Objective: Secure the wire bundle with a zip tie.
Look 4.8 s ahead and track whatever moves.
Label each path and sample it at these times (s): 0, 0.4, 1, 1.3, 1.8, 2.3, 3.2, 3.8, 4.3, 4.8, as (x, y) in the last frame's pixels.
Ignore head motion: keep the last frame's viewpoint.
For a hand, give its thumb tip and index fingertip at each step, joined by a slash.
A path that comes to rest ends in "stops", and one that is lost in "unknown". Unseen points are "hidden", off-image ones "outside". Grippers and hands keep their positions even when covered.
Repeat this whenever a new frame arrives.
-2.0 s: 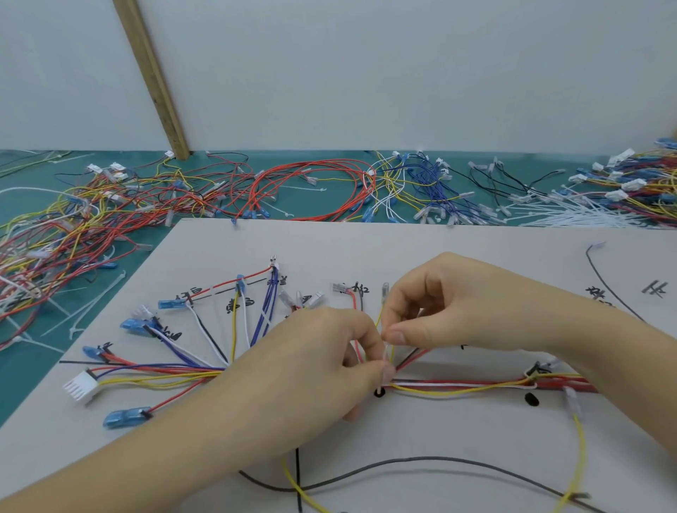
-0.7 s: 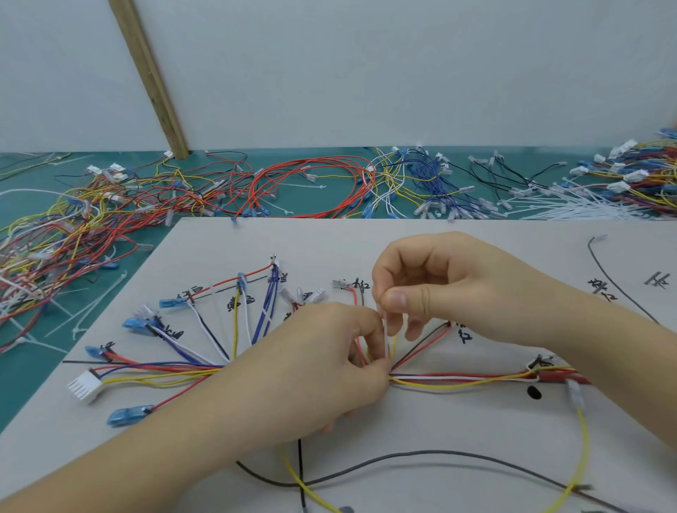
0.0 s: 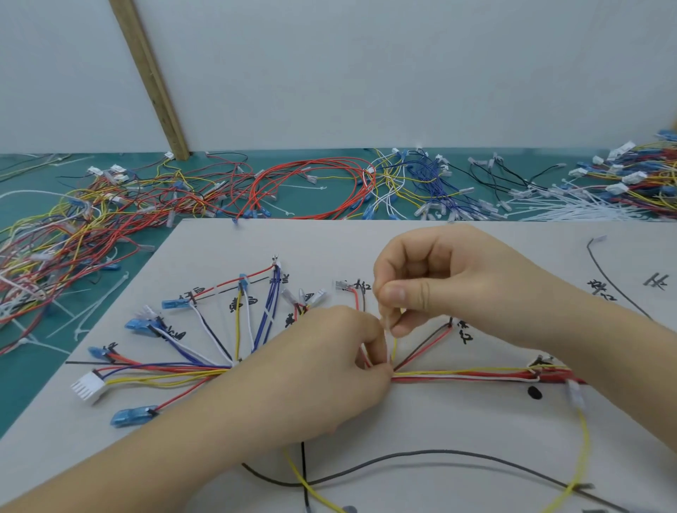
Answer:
white zip tie: (387, 338) (390, 338) hidden hidden hidden hidden hidden hidden (378, 350) hidden
white zip tie: hidden hidden hidden hidden hidden hidden (525, 242) (495, 302) (491, 308) (526, 336)
left hand: (391, 354)/(383, 375) (397, 347)/(378, 369) (409, 319)/(413, 296) (405, 321)/(430, 299) (397, 317)/(425, 319) (415, 324)/(433, 344) (514, 357)/(508, 347) (497, 360)/(532, 376) (561, 361)/(535, 397) (530, 344)/(545, 346)
right hand: (368, 303)/(382, 302) (378, 294)/(386, 304) (465, 218)/(463, 224) (551, 214)/(533, 211) (568, 205)/(549, 208) (561, 199)/(549, 202) (489, 267)/(492, 260) (501, 359)/(511, 347) (491, 332)/(504, 344) (499, 336)/(496, 335)

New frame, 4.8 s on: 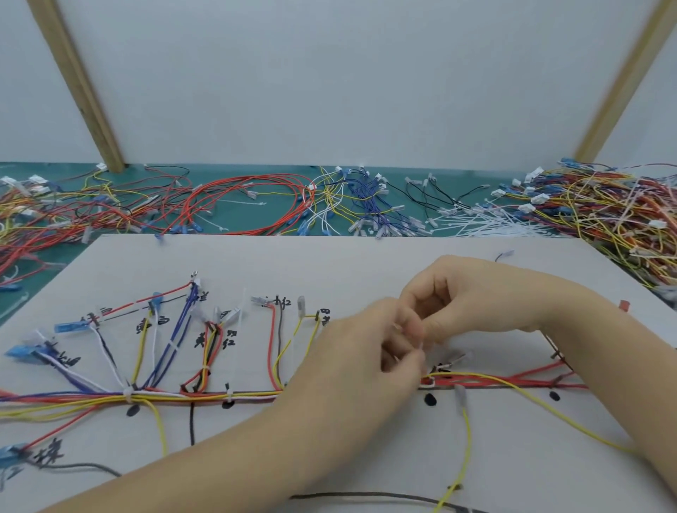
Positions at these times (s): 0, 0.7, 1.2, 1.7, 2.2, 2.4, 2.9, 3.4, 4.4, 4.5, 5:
white zip tie: (421, 345) (406, 365) (406, 369) (401, 375) (411, 361) (410, 361) (413, 369) (415, 346) (424, 347) (424, 347) (416, 348)
left hand: (423, 352)/(429, 354) (417, 341)/(388, 331) (411, 338)/(385, 331) (408, 339)/(386, 331) (414, 371)/(409, 347) (407, 365)/(402, 340) (424, 342)/(417, 358) (431, 362)/(419, 383) (424, 373)/(424, 385) (423, 374)/(424, 384) (432, 370)/(430, 381)
right hand: (404, 346)/(397, 346) (401, 352)/(401, 352) (401, 351)/(400, 351) (400, 334)/(403, 353) (413, 338)/(411, 343) (404, 353)/(415, 347) (402, 340)/(417, 337) (398, 305)/(412, 316) (428, 329)/(415, 333) (419, 329)/(412, 331) (416, 326)/(408, 327)

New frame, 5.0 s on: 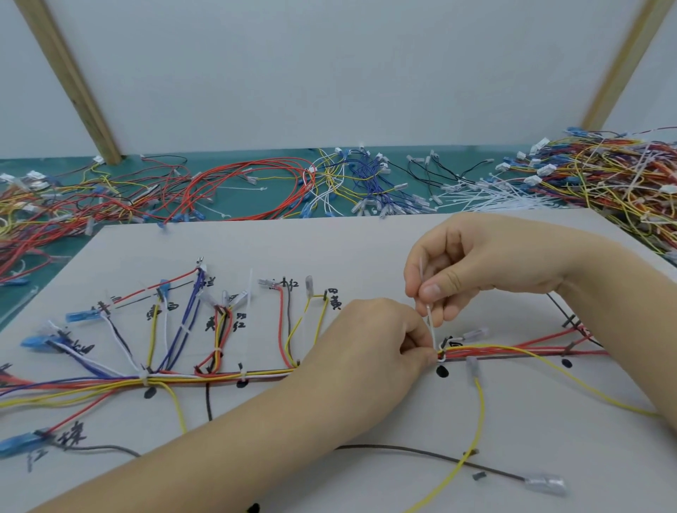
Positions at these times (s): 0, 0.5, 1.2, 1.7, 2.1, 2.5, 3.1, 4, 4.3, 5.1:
white zip tie: (429, 315) (430, 313) (435, 307) (419, 307) (425, 296) (425, 318) stops
yellow wire: (423, 501) (423, 501) (423, 501) (423, 501) (423, 501) (423, 501) (423, 501) (423, 501) (433, 468) (421, 483)
dark brown wire: (347, 446) (347, 446) (347, 446) (347, 446) (347, 446) (347, 446) (347, 446) (431, 458) (429, 461) (418, 471)
left hand: (443, 343)/(441, 354) (434, 343)/(437, 354) (438, 339)/(436, 360) (436, 334)/(435, 347) (435, 317)/(434, 304) (390, 280)/(417, 257) (404, 293)/(445, 288) (438, 451)/(457, 453) (428, 450)/(448, 471) outside/(421, 479)
right hand: (426, 300)/(418, 300) (425, 295)/(415, 294) (416, 295)/(402, 280) (398, 290)/(396, 276) (394, 258)/(384, 250) (500, 201)/(475, 197) (488, 201)/(482, 198) (441, 385)/(419, 374) (474, 424)/(489, 438) (487, 469)/(495, 451)

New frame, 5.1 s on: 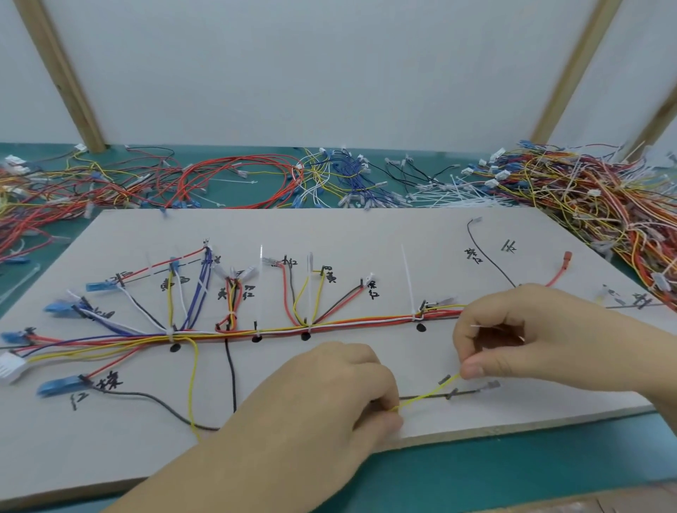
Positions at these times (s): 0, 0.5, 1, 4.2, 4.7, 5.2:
white zip tie: hidden hidden (479, 354) (282, 360) (285, 366) (278, 372)
yellow wire: (407, 402) (388, 394) (378, 395) hidden hidden (291, 401)
dark brown wire: (404, 398) (387, 389) (373, 395) hidden hidden (285, 401)
left hand: (424, 411)/(408, 396) (387, 370)/(402, 363) (377, 370)/(392, 372) unknown
right hand: (456, 380)/(462, 370) (453, 394)/(436, 388) (458, 402)/(442, 381) (281, 351)/(266, 353) (279, 351)/(279, 357) (277, 358)/(271, 364)

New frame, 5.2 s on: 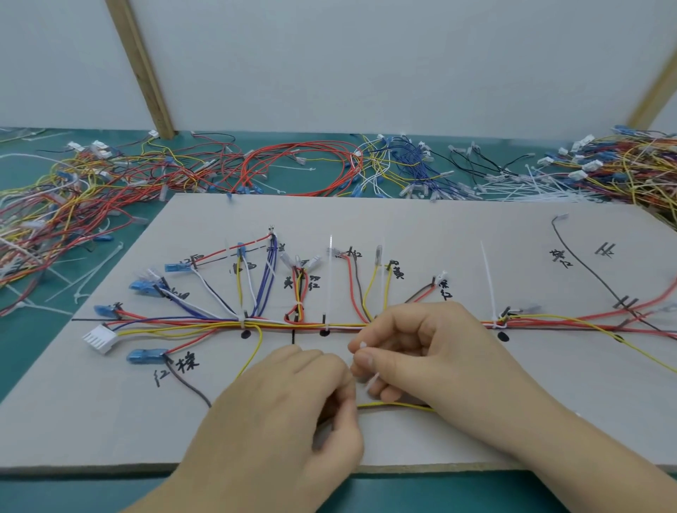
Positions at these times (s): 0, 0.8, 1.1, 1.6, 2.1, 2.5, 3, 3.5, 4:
white zip tie: (353, 372) (355, 367) (355, 368) (355, 368) (359, 369) (357, 405) (364, 382) (362, 370) (367, 375)
left hand: (344, 405)/(336, 414) (342, 378)/(325, 409) (342, 379)/(325, 410) (343, 378)/(335, 404) (371, 388)/(371, 359) (367, 392)/(374, 377) (366, 422)/(366, 386) (377, 409)/(362, 403) (372, 415)/(373, 385)
right hand: (350, 357)/(348, 363) (356, 360)/(348, 369) (355, 363)/(347, 374) (359, 363)/(339, 369) (358, 374)/(352, 374) (358, 378)/(348, 373) (368, 357)/(362, 357) (364, 338)/(372, 335) (368, 335)/(377, 335)

